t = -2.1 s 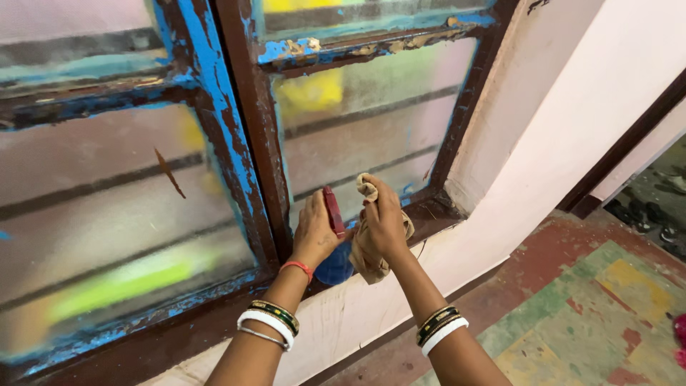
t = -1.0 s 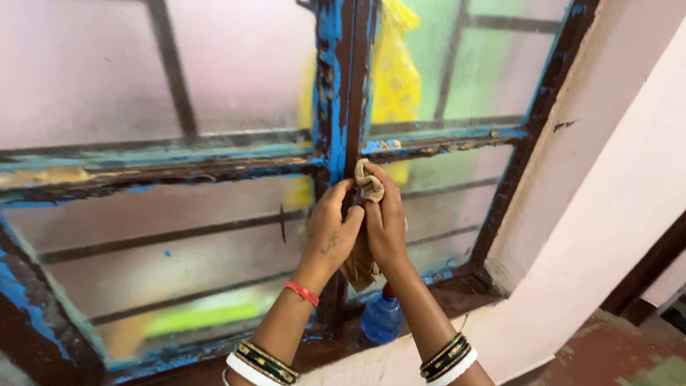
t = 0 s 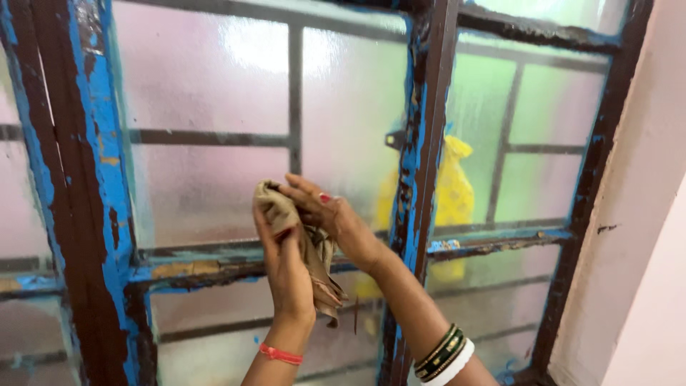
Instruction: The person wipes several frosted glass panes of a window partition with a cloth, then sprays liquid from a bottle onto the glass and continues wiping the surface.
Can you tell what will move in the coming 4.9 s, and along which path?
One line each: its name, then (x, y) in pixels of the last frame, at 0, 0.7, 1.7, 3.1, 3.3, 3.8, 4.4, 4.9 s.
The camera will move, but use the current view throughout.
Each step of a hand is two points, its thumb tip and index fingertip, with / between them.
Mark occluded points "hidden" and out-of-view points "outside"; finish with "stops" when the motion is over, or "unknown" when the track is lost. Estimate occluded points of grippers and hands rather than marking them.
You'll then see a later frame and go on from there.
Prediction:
tan cleaning cloth: (300, 241) (311, 151) (287, 149) (209, 118) (203, 141) (250, 132) (289, 150) (166, 170)
left hand: (288, 224)/(261, 195) (358, 146)/(336, 101) (313, 142)/(300, 90) (243, 135)/(245, 74) (241, 138)/(218, 83) (281, 145)/(284, 88) (325, 161)/(327, 105) (197, 159)/(161, 112)
right hand: (331, 198)/(293, 182) (360, 137)/(369, 97) (381, 144)/(391, 107) (335, 152)/(354, 112) (334, 152)/(353, 112) (335, 152)/(350, 113) stops

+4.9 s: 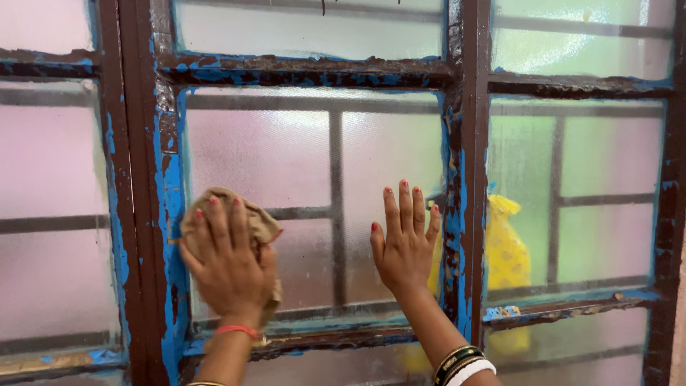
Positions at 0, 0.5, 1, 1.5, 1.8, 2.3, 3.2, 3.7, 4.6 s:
tan cleaning cloth: (230, 249) (308, 218) (291, 241) (350, 239) (360, 247) (392, 275) (400, 170) (296, 141) (264, 158)
left hand: (256, 237)/(230, 200) (334, 226)/(328, 175) (321, 234)/(297, 197) (373, 211)/(356, 183) (319, 191)/(334, 181) (330, 204)/(317, 152) (270, 183)/(272, 123) (231, 152)/(222, 101) (191, 154)/(165, 101)
right hand: (378, 224)/(390, 188) (377, 225)/(388, 190) (379, 226)/(390, 192) (388, 225)/(381, 203) (342, 225)/(346, 189) (355, 265)/(377, 221) (363, 158)/(381, 112) (255, 130)/(267, 79) (218, 160)/(230, 99)

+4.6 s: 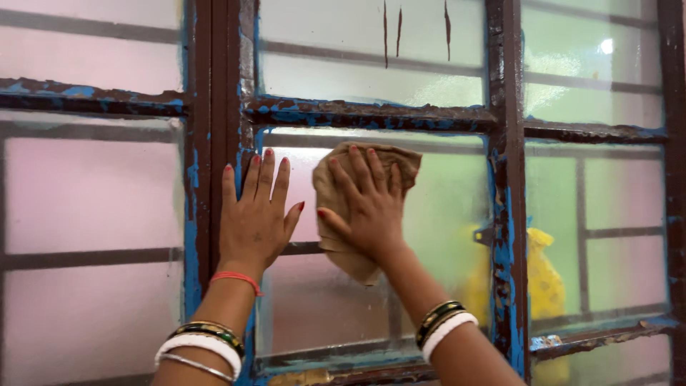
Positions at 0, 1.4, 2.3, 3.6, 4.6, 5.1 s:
tan cleaning cloth: (362, 206) (287, 261) (300, 298) (332, 299) (389, 313) (438, 261)
left hand: (301, 204)/(284, 160) (258, 255)/(229, 210) (261, 282)/(230, 236) (277, 308)/(248, 268) (368, 333)/(334, 290) (400, 299)/(375, 259)
right hand: (321, 208)/(336, 158) (244, 275)/(251, 224) (259, 316)/(264, 265) (286, 307)/(300, 258) (349, 333)/(351, 284) (395, 272)/(404, 228)

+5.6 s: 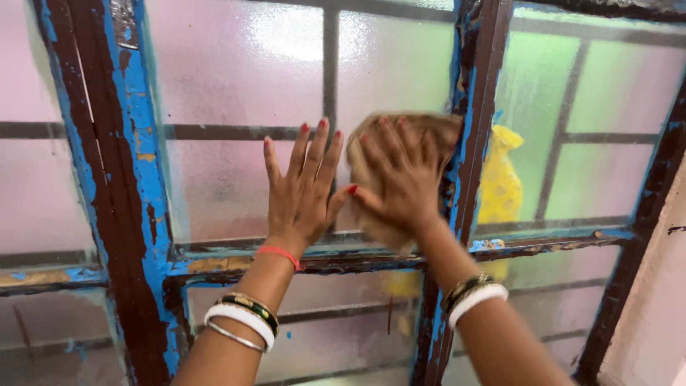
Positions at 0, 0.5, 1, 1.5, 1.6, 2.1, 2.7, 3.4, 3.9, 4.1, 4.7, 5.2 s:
tan cleaning cloth: (400, 174) (412, 190) (453, 172) (460, 126) (467, 111) (475, 49) (404, 21) (349, 2) (389, 14) (324, 14) (358, 37) (266, 56)
left hand: (357, 186)/(339, 134) (385, 176)/(370, 130) (384, 178)/(371, 133) (394, 151)/(396, 109) (405, 131)/(411, 88) (398, 71)/(412, 17) (337, 21)/outside (286, 3)/outside (251, 3)/outside (240, 1)/outside (198, 25)/outside (168, 34)/outside
right hand: (355, 182)/(367, 130) (380, 190)/(386, 150) (421, 164)/(438, 126) (423, 118)/(448, 69) (425, 105)/(452, 53) (430, 36)/outside (357, 8)/outside outside outside outside (309, 5)/outside (215, 47)/outside

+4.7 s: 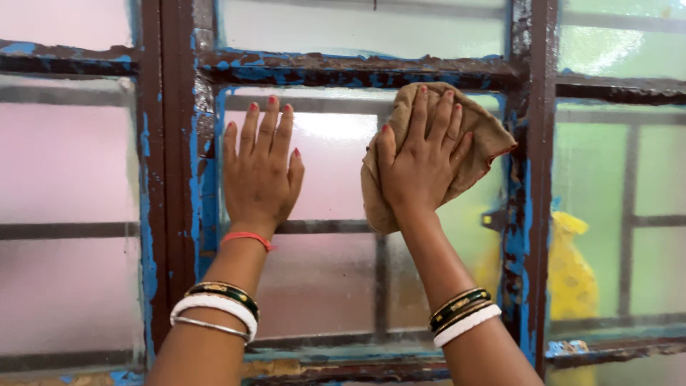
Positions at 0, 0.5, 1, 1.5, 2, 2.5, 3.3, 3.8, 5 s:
tan cleaning cloth: (429, 150) (347, 170) (348, 161) (342, 182) (288, 197) (310, 191) (290, 212) (309, 263) (444, 296)
left hand: (293, 150)/(287, 105) (267, 158)/(258, 120) (259, 177)/(244, 138) (254, 176)/(230, 136) (251, 186)/(222, 137) (239, 208)/(213, 154) (232, 244)/(209, 188) (222, 234)/(203, 196) (268, 272)/(246, 227)
right hand: (386, 128)/(421, 88) (304, 165)/(317, 117) (300, 149)/(325, 105) (295, 180)/(311, 134) (242, 196)/(255, 148) (261, 184)/(285, 139) (243, 204)/(263, 159) (268, 267)/(278, 214) (400, 284)/(421, 240)

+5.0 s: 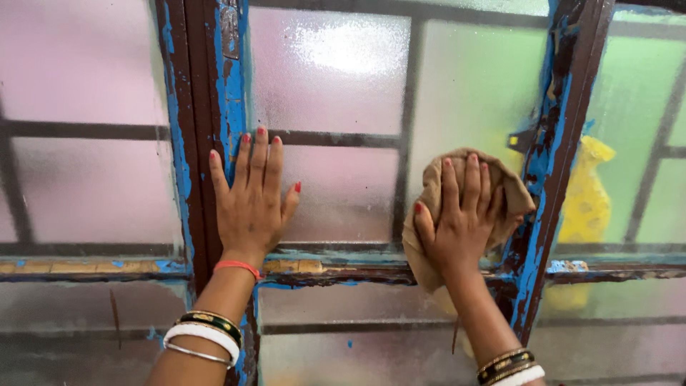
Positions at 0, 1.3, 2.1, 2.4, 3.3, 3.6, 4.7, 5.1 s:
tan cleaning cloth: (463, 214) (373, 184) (391, 182) (411, 205) (306, 211) (232, 149) (299, 261) (304, 285)
left hand: (294, 182)/(272, 137) (297, 190)/(280, 145) (304, 192)/(280, 146) (297, 190)/(277, 143) (252, 204)/(253, 163) (155, 153)/(137, 98) (254, 280)/(236, 237) (247, 314)/(221, 262)
right hand: (421, 201)/(447, 161) (332, 181)/(344, 133) (348, 176)/(367, 128) (358, 193)/(397, 151) (282, 202)/(281, 163) (207, 135)/(208, 88) (262, 268)/(279, 225) (266, 288)/(288, 255)

